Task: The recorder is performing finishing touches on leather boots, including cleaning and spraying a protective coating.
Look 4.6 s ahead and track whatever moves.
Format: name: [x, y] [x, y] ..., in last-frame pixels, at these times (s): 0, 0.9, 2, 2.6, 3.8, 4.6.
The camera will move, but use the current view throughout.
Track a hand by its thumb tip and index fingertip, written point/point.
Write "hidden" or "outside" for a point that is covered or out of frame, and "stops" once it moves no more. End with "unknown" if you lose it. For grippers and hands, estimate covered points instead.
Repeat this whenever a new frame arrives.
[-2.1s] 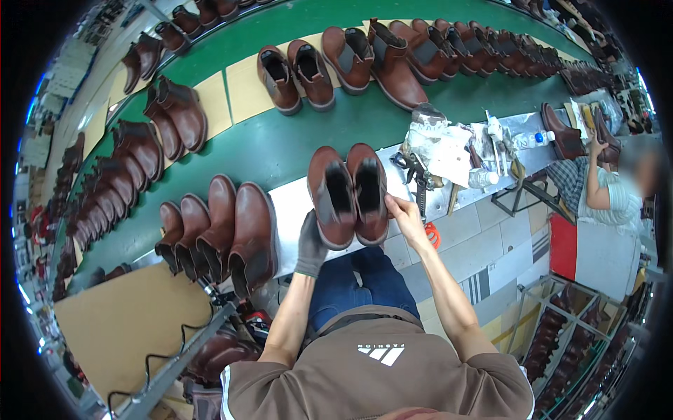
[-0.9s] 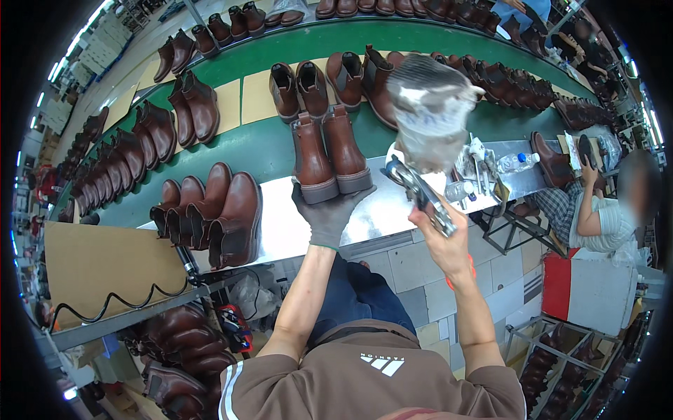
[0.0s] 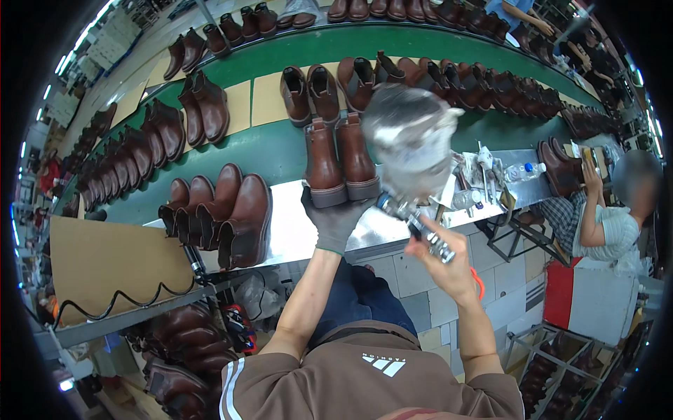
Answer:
brown leather ankle boot: [324, 163] [323, 163] [309, 195] [299, 204] [317, 154] [347, 181]
brown leather ankle boot: [356, 157] [351, 163] [339, 202] [301, 146] [293, 173] [285, 162]
spray gun with wrapped cup: [410, 181] [395, 190] [394, 176] [383, 146] [332, 140] [310, 136]
left hand: [312, 183]/[343, 162] [307, 183]/[335, 161] [283, 216]/[309, 201] [291, 178]/[316, 158] [302, 164]/[303, 158] [288, 151]/[293, 146]
right hand: [411, 247]/[418, 212] [403, 253]/[405, 220] [394, 197]/[413, 178] [313, 166]/[326, 165] [326, 198]/[334, 181] [304, 190]/[315, 176]

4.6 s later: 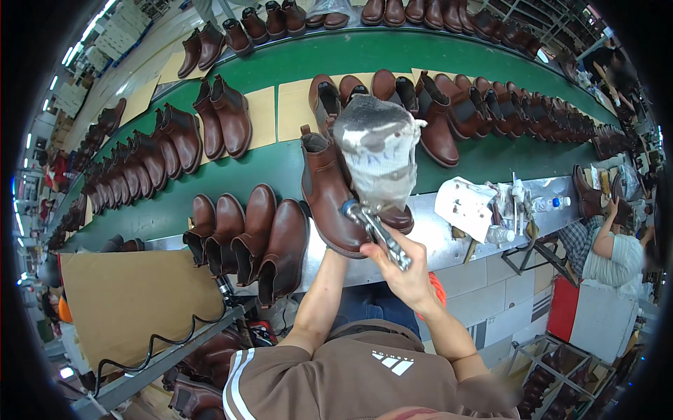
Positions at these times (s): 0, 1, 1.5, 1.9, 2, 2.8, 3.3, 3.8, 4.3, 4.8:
brown leather ankle boot: [391, 215] [353, 159] [357, 163] [329, 153] [319, 147] [278, 103] stops
brown leather ankle boot: [329, 194] [319, 183] [310, 176] [292, 169] [283, 164] [244, 125] [253, 108] stops
brown leather ankle boot: [325, 100] [325, 100] [325, 100] [325, 100] [325, 100] [325, 100] [321, 101] [345, 213] [355, 229] [385, 230]
brown leather ankle boot: [353, 89] [353, 89] [353, 89] [353, 89] [353, 89] [353, 89] [354, 110] [379, 218] [387, 215] [395, 192]
spray gun with wrapped cup: [376, 189] [395, 179] [414, 169] [395, 145] [406, 139] [428, 208] [448, 208] [451, 203] stops
left hand: [332, 182]/[336, 174] [275, 167]/[285, 161] [258, 150]/[270, 145] [230, 135]/[243, 131] [224, 133]/[237, 128] [228, 108]/[229, 105] [353, 142]/[348, 129] [378, 277]/[378, 270] [311, 226]/[325, 222] [327, 219]/[347, 213]
right hand: [367, 248]/[375, 229] [375, 245]/[371, 231] [385, 232]/[392, 219] [372, 206]/[376, 202] [383, 196]/[382, 196] [421, 247]/[420, 259] [436, 240]/[438, 240] [404, 247]/[399, 234] [409, 212]/[395, 225] [423, 226]/[408, 237]

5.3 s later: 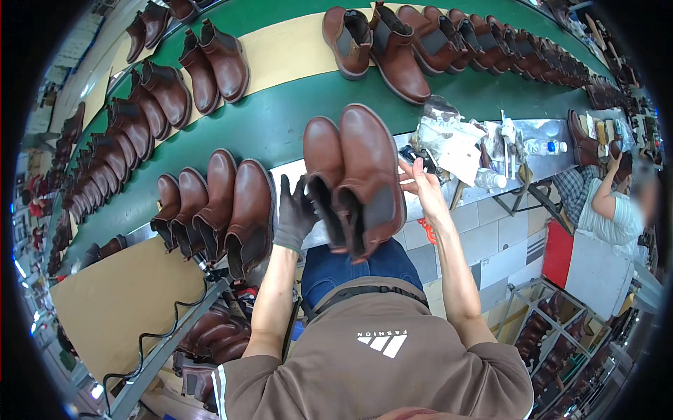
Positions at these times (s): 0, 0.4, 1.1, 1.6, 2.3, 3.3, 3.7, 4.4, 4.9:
brown leather ankle boot: [324, 173] [302, 171] [362, 176] [380, 176] [339, 175] [287, 128] [286, 129] [297, 131] [300, 133]
brown leather ankle boot: [369, 178] [341, 191] [373, 127] [362, 122] [369, 152] [365, 190] [361, 222] stops
spray gun with wrapped cup: [427, 142] [427, 142] [427, 142] [427, 142] [427, 142] [388, 173] [372, 173] [389, 173] [417, 178]
left hand: [291, 179]/[320, 173] [298, 182]/[327, 177] [290, 187]/[301, 166] [300, 186]/[327, 163] [298, 176]/[328, 164] [259, 138]/[253, 137] [258, 139]/[252, 139] [263, 141]/[264, 132] [262, 145]/[272, 133]
right hand: [418, 160]/[398, 167] [399, 163]/[375, 164] [398, 173]/[383, 167] [405, 182]/[387, 175] [398, 168]/[392, 156] [386, 238]/[391, 219] [370, 240]/[378, 212] [381, 237]/[389, 208] [397, 246]/[406, 219]

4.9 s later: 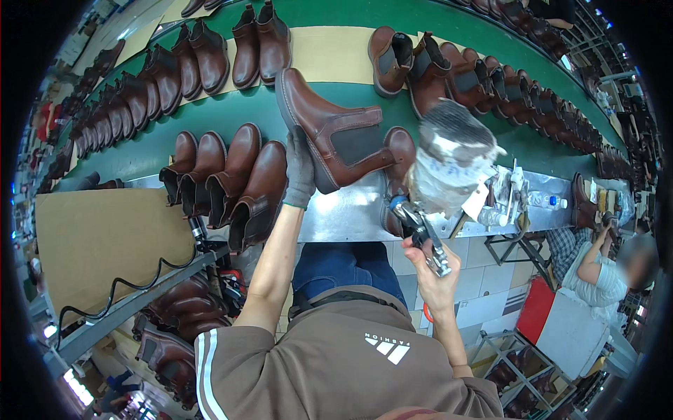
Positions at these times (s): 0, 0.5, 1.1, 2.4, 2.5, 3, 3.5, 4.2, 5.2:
brown leather ankle boot: [331, 131] [343, 148] [343, 148] [343, 148] [343, 148] [343, 148] [341, 180] [322, 192] [337, 189]
brown leather ankle boot: [399, 173] [399, 173] [374, 187] [382, 182] [380, 181] [384, 179] [385, 183] [411, 209] [385, 197]
spray gun with wrapped cup: [440, 191] [496, 212] [481, 233] [484, 216] [461, 196] [443, 165] stops
left hand: [297, 130]/[305, 123] [315, 167]/[326, 161] [350, 193]/[358, 191] [355, 189]/[363, 183] [366, 187]/[375, 185] [293, 121]/[302, 121] [359, 165]/[329, 125] [320, 135]/[339, 132] unknown
right hand: [404, 253]/[416, 230] [461, 249]/[457, 248] [440, 277]/[445, 262] [447, 247]/[447, 244] [435, 224]/[436, 229] [423, 208]/[427, 204] [373, 164]/[409, 149] [417, 171]/[399, 165] [415, 201]/[441, 191]

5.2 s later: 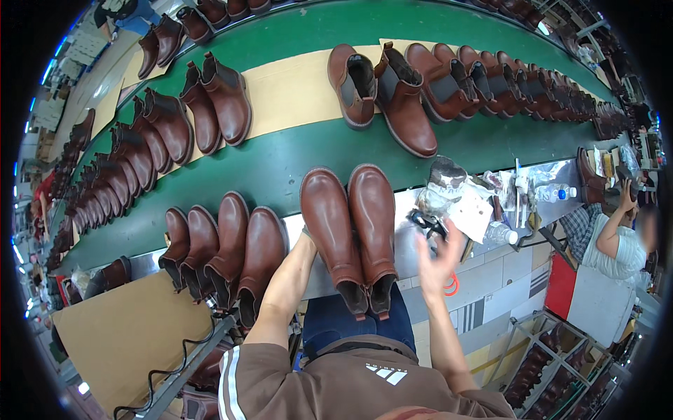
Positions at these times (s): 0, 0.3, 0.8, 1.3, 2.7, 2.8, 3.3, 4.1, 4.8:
brown leather ankle boot: [334, 240] [338, 234] [343, 248] [334, 236] [381, 241] stops
brown leather ankle boot: [386, 234] [381, 229] [387, 238] [373, 234] [403, 283] [404, 285] [428, 300] [425, 308] [423, 307]
spray gun with wrapped cup: [436, 203] [440, 204] [466, 237] [422, 199] [433, 199] stops
stained white cloth: [471, 214] [471, 214] [471, 214] [471, 214] [466, 287] [466, 283] [483, 293] [451, 302] [452, 300]
right hand: [417, 240]/[443, 221] [429, 245]/[434, 241] [436, 294]/[445, 269] [406, 234]/[412, 228] [463, 292]/[471, 268] [469, 284]/[477, 260] [483, 255]/[496, 220] [437, 262]/[446, 230] [438, 259]/[449, 231]

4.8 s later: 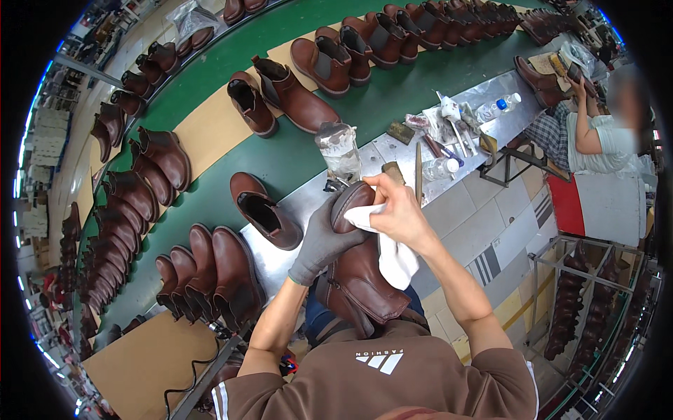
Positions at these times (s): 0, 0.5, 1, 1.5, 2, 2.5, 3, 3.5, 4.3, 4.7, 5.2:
stained white cloth: [391, 248] [406, 234] [394, 247] [388, 245] [394, 249] [393, 240] [393, 241] [389, 253] [394, 243] [395, 239] [387, 242]

